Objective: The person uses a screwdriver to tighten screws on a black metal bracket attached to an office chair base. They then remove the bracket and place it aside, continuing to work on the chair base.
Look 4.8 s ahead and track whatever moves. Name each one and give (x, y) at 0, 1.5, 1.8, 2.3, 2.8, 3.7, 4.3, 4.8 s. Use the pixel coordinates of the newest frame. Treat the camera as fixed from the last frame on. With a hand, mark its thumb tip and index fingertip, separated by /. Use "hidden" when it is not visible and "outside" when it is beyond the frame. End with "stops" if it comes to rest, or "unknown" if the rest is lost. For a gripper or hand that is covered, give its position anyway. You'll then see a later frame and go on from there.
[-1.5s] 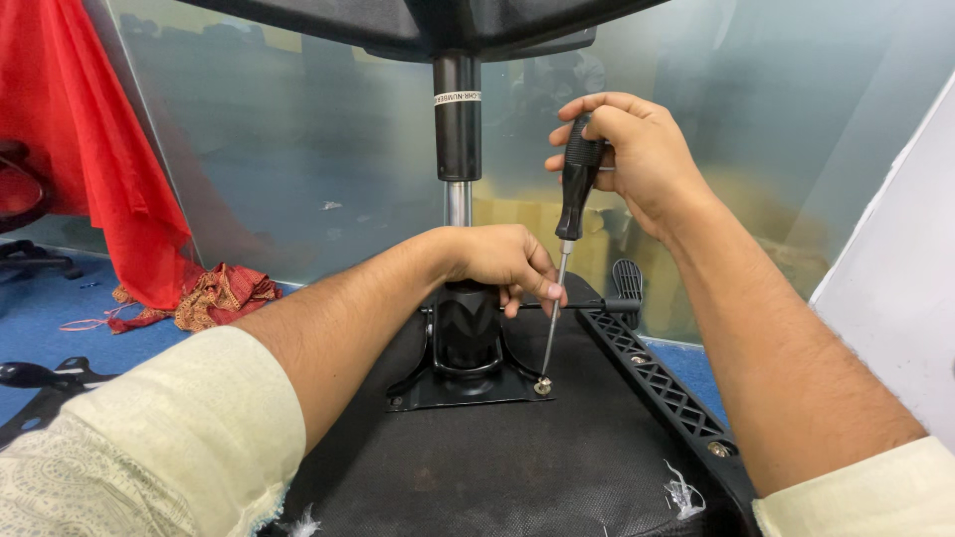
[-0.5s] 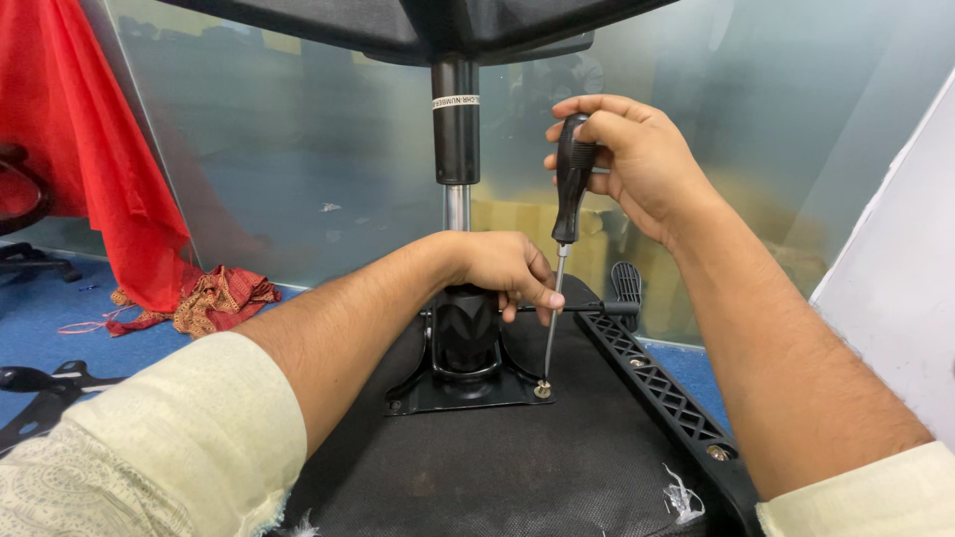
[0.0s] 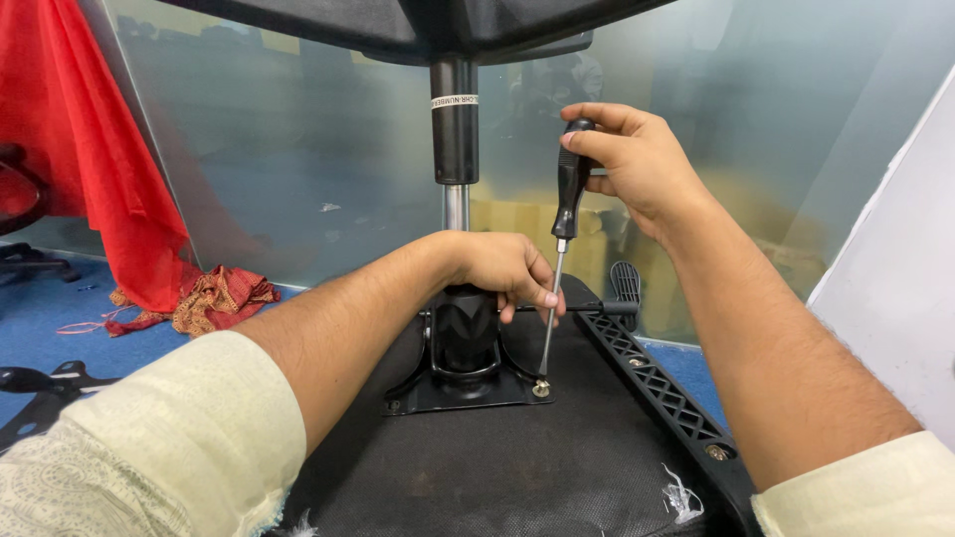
right hand: (567, 135)/(562, 119) (551, 131)/(557, 122) (576, 123)/(570, 118) (575, 151)/(590, 129) (558, 157)/(597, 118) (565, 154)/(595, 128) (570, 151)/(607, 120) (568, 149)/(610, 120)

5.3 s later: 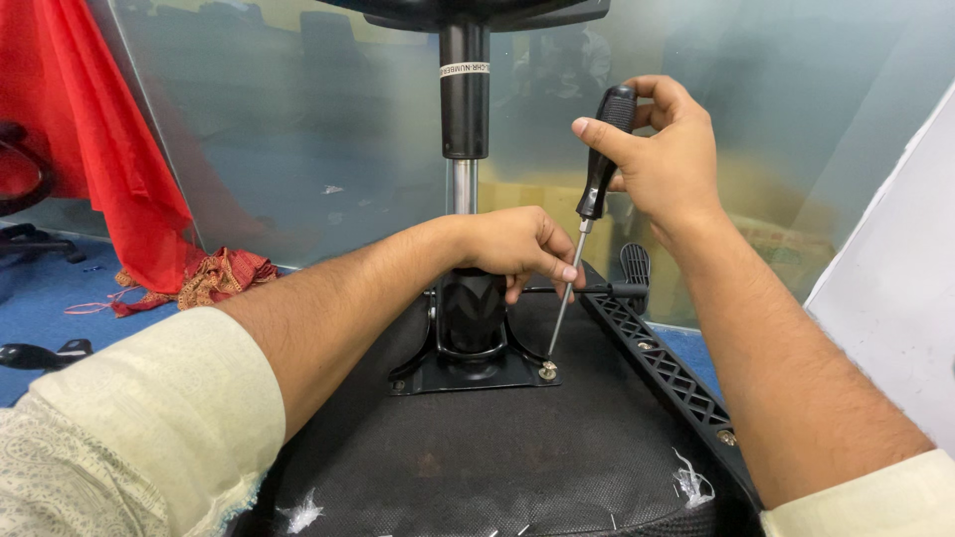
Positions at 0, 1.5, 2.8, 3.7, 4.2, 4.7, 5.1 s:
black-handled screwdriver: (588, 219) (575, 225) (567, 214) (567, 210) (573, 204) (555, 204) (571, 208)
small metal screw: (548, 370) (552, 375) (547, 370) (567, 365) (593, 246) hidden hidden
left hand: (573, 281)/(575, 288) (564, 300)/(560, 301) (563, 288)/(569, 289) (557, 283)/(564, 286) (560, 273)/(568, 278) (563, 274)/(572, 271) (558, 274)/(558, 278)
right hand: (582, 124)/(617, 92) (583, 125)/(583, 86) (557, 375)/(558, 374) (571, 376)/(561, 358) (602, 252)/(601, 247) (580, 250)/(580, 241) (569, 260)/(579, 253)

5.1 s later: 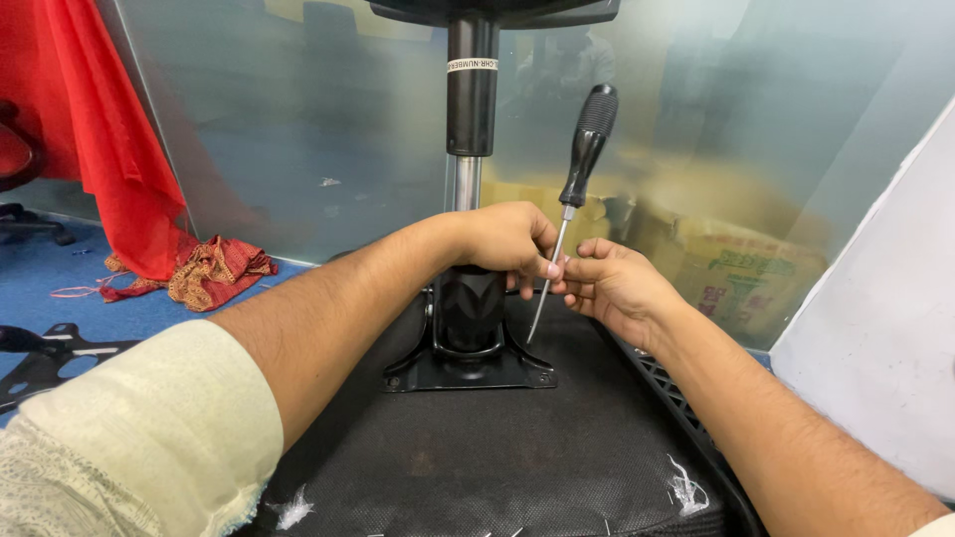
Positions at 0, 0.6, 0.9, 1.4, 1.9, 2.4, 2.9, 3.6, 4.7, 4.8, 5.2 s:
black-handled screwdriver: (570, 209) (586, 209) (613, 203) (548, 200) (486, 245) (497, 250) (496, 255) (498, 255) (494, 255) (450, 229) (157, 185)
left hand: (554, 274)/(554, 279) (554, 273)/(548, 274) (555, 270)/(552, 265) (504, 211)/(510, 211) (432, 237)/(435, 235) (251, 291)/(261, 279) (175, 341)/(176, 333) (184, 358)/(174, 349) (474, 175)/(484, 199) (430, 137)/(448, 172) (64, 103)/(106, 121)
right hand: (566, 261)/(575, 254) (562, 199)/(558, 238) (588, 195)/(581, 210) (512, 186)/(526, 219) (448, 228)/(459, 259) (455, 232)/(465, 252) (454, 236)/(464, 256) (458, 233)/(467, 251) (456, 236)/(461, 238) (445, 245)/(449, 243) (430, 281)/(451, 258)

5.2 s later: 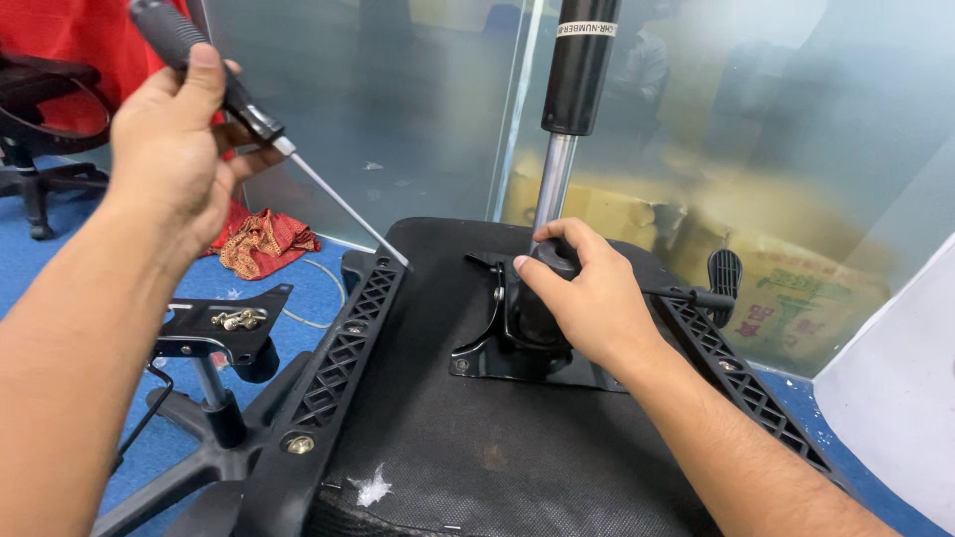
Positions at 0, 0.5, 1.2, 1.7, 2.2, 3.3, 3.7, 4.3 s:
black-handled screwdriver: (273, 137) (178, 256) (151, 297) (229, 355) (235, 341) stops
chair base with gas cylinder and black metal bracket: (567, 127) (567, 127) (567, 127) (567, 127) (567, 127) (556, 150) (601, 130) (792, 145)
left hand: (201, 47)/(231, 70) (153, 226)/(136, 218) (131, 257)/(111, 261) (240, 335)/(213, 312) (307, 243)/(282, 215) (505, 309)/(489, 289) (524, 288)/(527, 269) (712, 212)/(671, 219)
right hand: (523, 262)/(540, 242) (520, 269)/(536, 247) (519, 271)/(535, 249) (520, 273)/(536, 249) (524, 280)/(544, 242) (506, 214)/(518, 240) (543, 183)/(549, 215) (700, 171)/(695, 189)

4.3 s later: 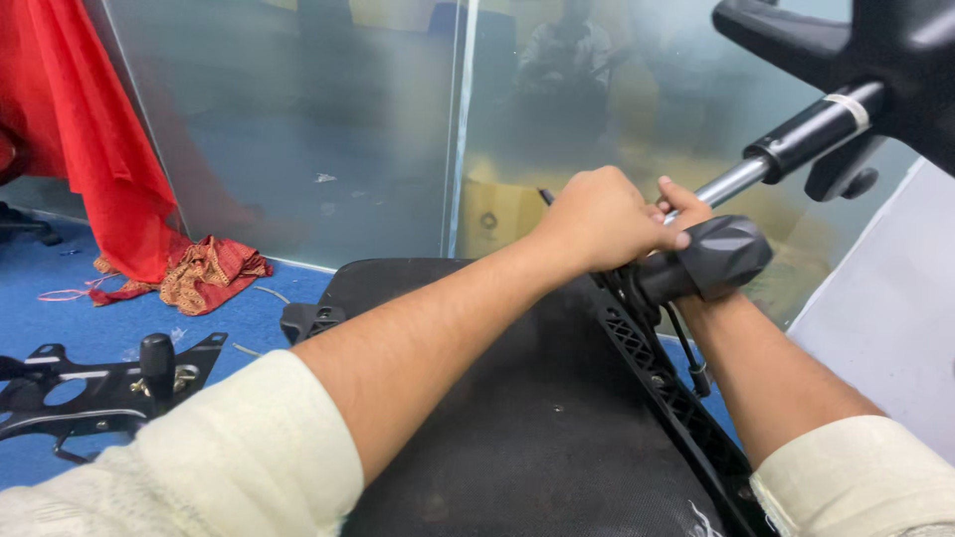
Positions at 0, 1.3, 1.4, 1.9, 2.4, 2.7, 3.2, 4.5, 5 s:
chair base with gas cylinder and black metal bracket: (768, 160) (916, 470) (902, 487) (870, 456) (848, 461) (835, 456) (857, 480) (893, 501) (893, 501)
left hand: (685, 245)/(640, 249) (952, 458)/(924, 443) (944, 494)/(913, 479) (881, 493)/(882, 488) (805, 468)/(803, 472) (805, 450)/(799, 440) (709, 377)/(696, 366) (613, 374)/(602, 367) (614, 370)/(604, 363)
right hand: (666, 177)/(662, 197) (863, 408)/(867, 383) (872, 419)/(887, 402) (873, 416)/(869, 398) (871, 415)/(850, 399) (883, 436)/(855, 417) (883, 453)/(851, 432) (827, 427)/(802, 432) (736, 302)/(719, 312)

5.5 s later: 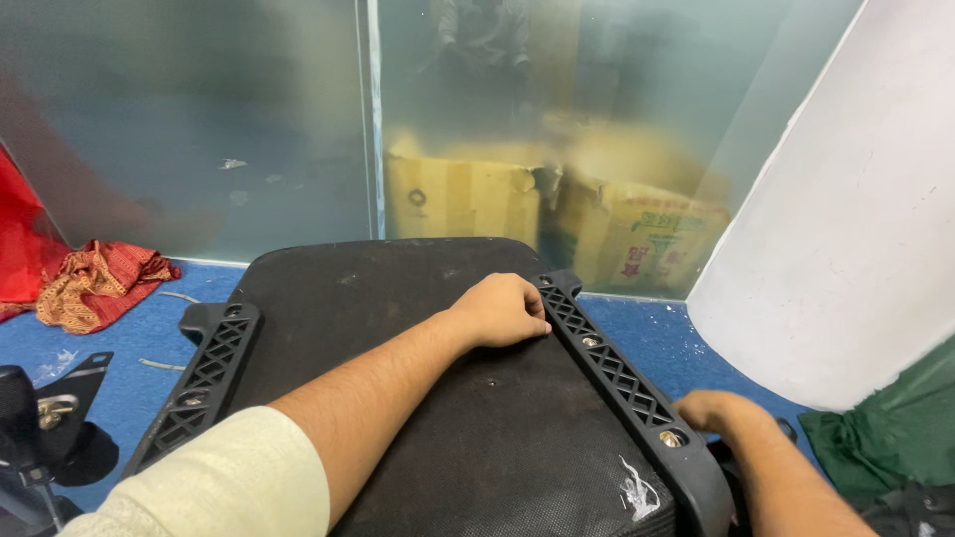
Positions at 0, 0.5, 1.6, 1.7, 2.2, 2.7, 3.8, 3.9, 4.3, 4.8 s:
black-handled screwdriver: (30, 465) (30, 465) (30, 465) (30, 465) (30, 465) outside (399, 244) (399, 253) (286, 276) (70, 328)
left hand: (544, 331)/(534, 326) (543, 333)/(534, 328) (364, 295)/(360, 289) (262, 293)/(257, 282) (38, 389)/outside (39, 261)/(5, 235) (233, 392)/(177, 337) (205, 455)/(156, 410) (126, 514)/(166, 459) outside/(146, 456)
right hand: (665, 433)/(686, 410) (660, 415)/(667, 413) (399, 279)/(397, 272) (372, 290)/(369, 284) (345, 318)/(343, 312) (334, 317)/(332, 310) (431, 177)/(389, 189) (440, 170)/(389, 189) (309, 180)/(301, 196) (150, 157)/(163, 190)

